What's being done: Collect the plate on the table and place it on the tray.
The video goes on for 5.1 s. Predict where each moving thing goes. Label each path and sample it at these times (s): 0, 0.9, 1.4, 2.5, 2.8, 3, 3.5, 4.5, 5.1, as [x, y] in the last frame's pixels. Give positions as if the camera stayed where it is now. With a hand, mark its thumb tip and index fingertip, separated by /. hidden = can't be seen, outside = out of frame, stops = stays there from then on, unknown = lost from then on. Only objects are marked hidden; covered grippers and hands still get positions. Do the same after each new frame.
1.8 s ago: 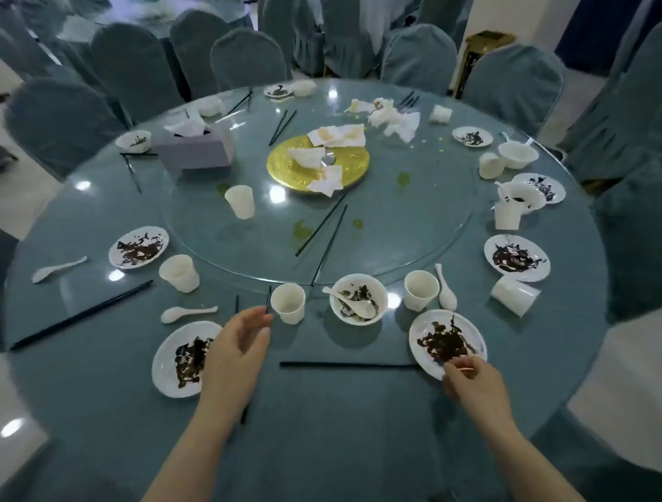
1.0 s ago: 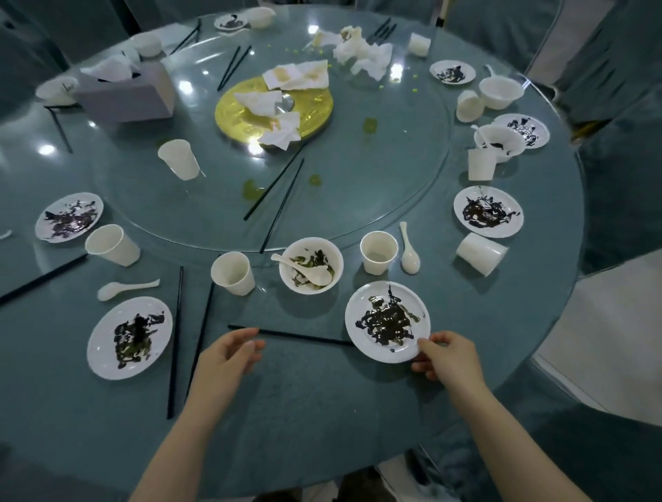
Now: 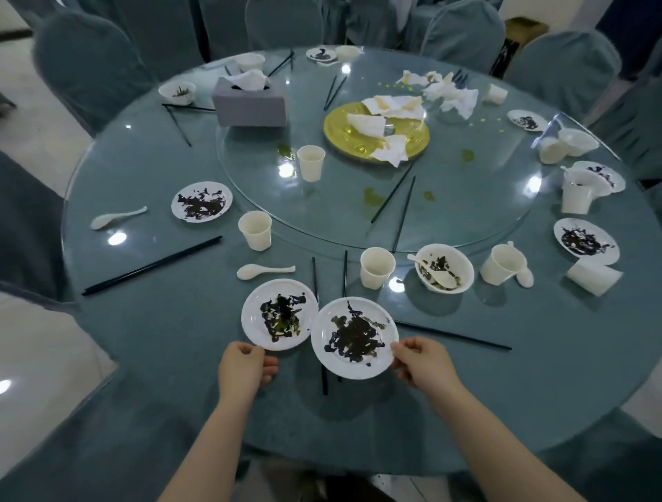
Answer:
small white plate with dark sauce: [355, 337] [356, 291] [468, 232] [546, 206] [575, 219] [611, 246] hidden hidden hidden
small white plate with dark sauce: [585, 241] [585, 241] [585, 241] [598, 246] [643, 227] outside outside outside outside
left hand: [256, 349]/[256, 352] [311, 293]/[317, 285] [434, 235]/[436, 218] [522, 208]/[520, 197] [551, 217]/[547, 207] [601, 243]/[595, 229] outside outside outside
right hand: [394, 344]/[394, 354] [388, 318]/[396, 298] [501, 263]/[501, 250] [625, 266]/[624, 265] outside outside outside outside outside

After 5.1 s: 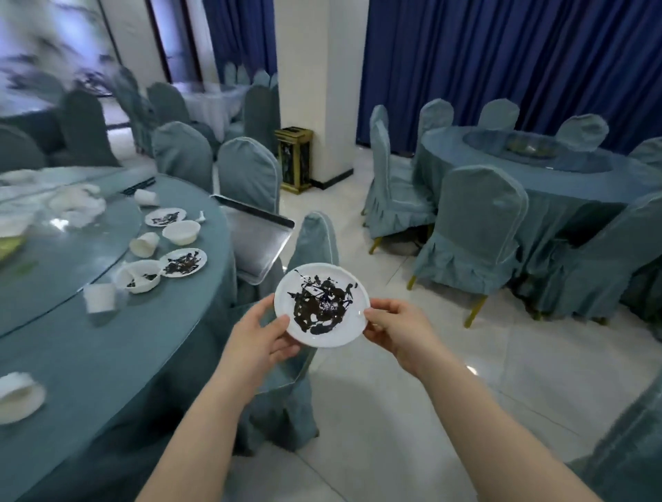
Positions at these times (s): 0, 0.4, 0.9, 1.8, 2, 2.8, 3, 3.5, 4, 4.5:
small white plate with dark sauce: [322, 304] [258, 253] [179, 250] [108, 274] [114, 269] [240, 208] [286, 193] hidden hidden hidden
small white plate with dark sauce: [182, 263] [182, 263] [182, 263] [184, 263] [193, 267] [241, 221] [277, 211] [348, 179] [289, 155] [217, 167]
left hand: [290, 319]/[286, 297] [228, 286]/[212, 274] [158, 291]/[144, 281] [91, 320]/[70, 321] [98, 315]/[75, 314] [219, 236]/[209, 225] [261, 219]/[258, 209] [342, 183]/[336, 176] [283, 159]/[279, 151] [217, 171]/[212, 165]
right hand: [363, 315]/[362, 309] [284, 262]/[282, 259] [245, 255]/[243, 255] [199, 267]/[203, 271] [211, 269]/[212, 271] [263, 213]/[265, 212] [298, 211]/[292, 203] [368, 179]/[360, 170] [310, 149]/[303, 147] [239, 159]/[234, 158]

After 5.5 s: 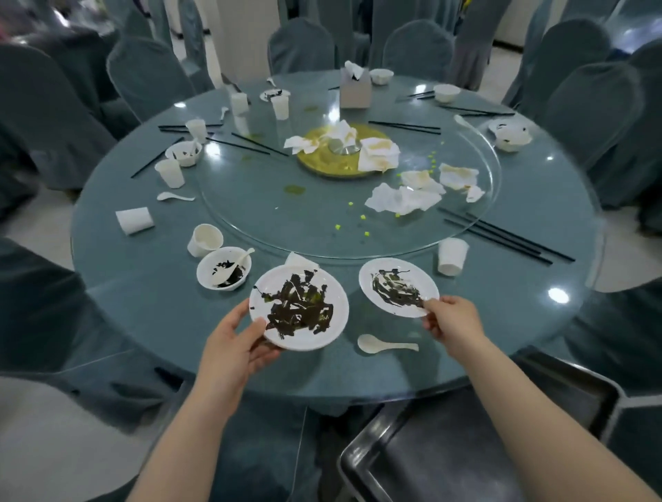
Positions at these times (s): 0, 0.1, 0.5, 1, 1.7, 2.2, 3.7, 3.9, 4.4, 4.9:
small white plate with dark sauce: [299, 306] [297, 324] [344, 473] hidden hidden hidden hidden hidden hidden hidden
small white plate with dark sauce: [398, 287] [400, 291] [396, 412] outside outside outside outside outside [581, 113] [553, 117]
left hand: [264, 318]/[259, 296] [262, 337]/[259, 311] [304, 467]/[303, 416] outside outside outside outside outside [605, 117]/[602, 109] [574, 119]/[568, 113]
right hand: [426, 307]/[429, 308] [432, 312]/[433, 315] [462, 436]/[463, 431] outside unknown

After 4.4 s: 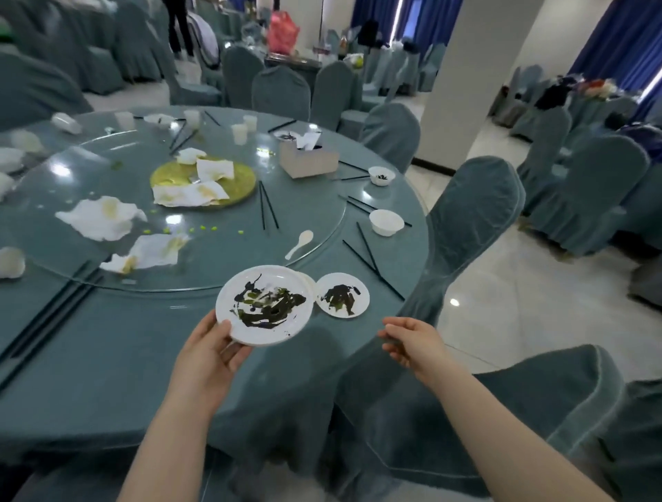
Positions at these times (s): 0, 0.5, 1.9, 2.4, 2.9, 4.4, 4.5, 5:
small white plate with dark sauce: [265, 304] [254, 276] hidden hidden hidden hidden hidden hidden
small white plate with dark sauce: [341, 296] [342, 295] [459, 290] outside [653, 260] [467, 127] [459, 126] [425, 102]
left hand: [231, 322]/[232, 305] [224, 290]/[224, 275] [443, 285]/[441, 273] outside [649, 253]/[640, 244] [480, 124]/[477, 118] [473, 122]/[470, 117] [439, 99]/[435, 96]
right hand: [388, 328]/[383, 323] [361, 309]/[365, 313] [508, 296]/[512, 289] outside outside [508, 110]/[503, 113] [496, 107]/[492, 110] [448, 85]/[445, 88]

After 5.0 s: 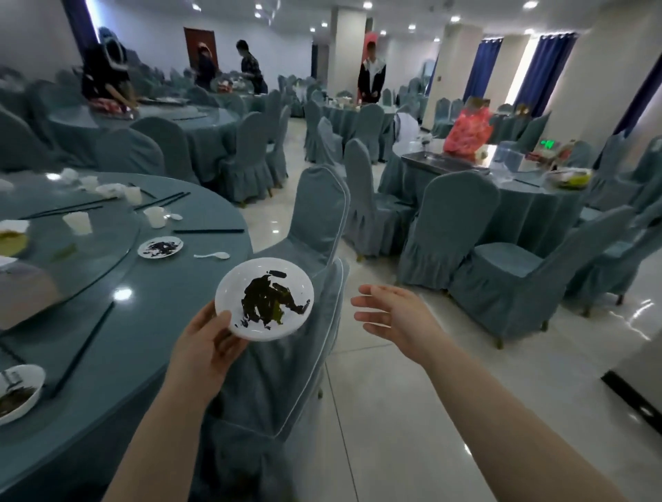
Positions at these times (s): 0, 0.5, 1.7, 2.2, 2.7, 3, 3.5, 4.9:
small white plate with dark sauce: [264, 299] [305, 233] [207, 215] [207, 239] [212, 249] [224, 234] [294, 228] hidden
small white plate with dark sauce: [160, 247] [160, 247] [160, 247] [160, 247] [169, 246] [188, 230] [261, 230] outside
left hand: [230, 315]/[227, 299] [287, 242]/[285, 232] [207, 227]/[200, 221] [215, 245]/[202, 246] [223, 255]/[213, 254] [235, 243]/[226, 239] [302, 234]/[294, 231] unknown
right hand: [372, 288]/[360, 292] [371, 217]/[364, 217] [234, 216]/[233, 216] [186, 242]/[191, 242] [186, 240]/[187, 241] [206, 217]/[206, 218] [268, 202]/[267, 204] outside

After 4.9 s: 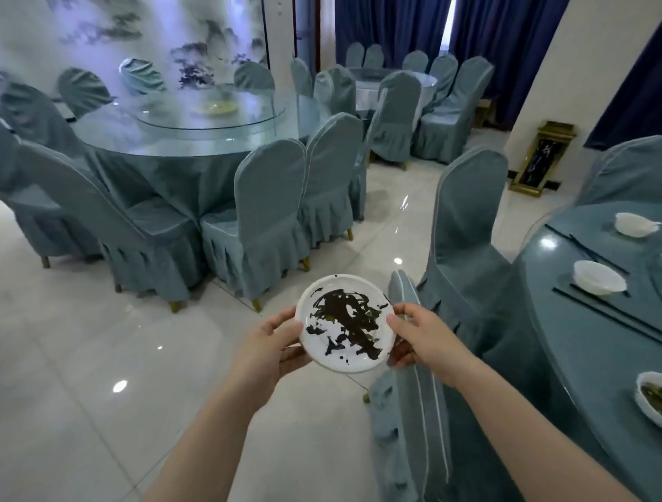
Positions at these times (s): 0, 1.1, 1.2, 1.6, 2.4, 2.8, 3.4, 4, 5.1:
small white plate with dark sauce: [346, 323] [372, 143] [388, 138] [456, 123] [552, 125] [606, 144] outside outside outside
left hand: [303, 325]/[309, 309] [349, 136]/[354, 132] [359, 131]/[364, 127] [415, 116]/[420, 116] [539, 117]/[544, 118] [603, 137]/[609, 137] outside outside outside
right hand: [384, 317]/[381, 314] [388, 152]/[385, 147] [403, 147]/[400, 142] [464, 137]/[465, 133] [551, 146]/[553, 145] [600, 168]/[604, 170] [654, 194]/[660, 194] outside [626, 211]/[627, 216]

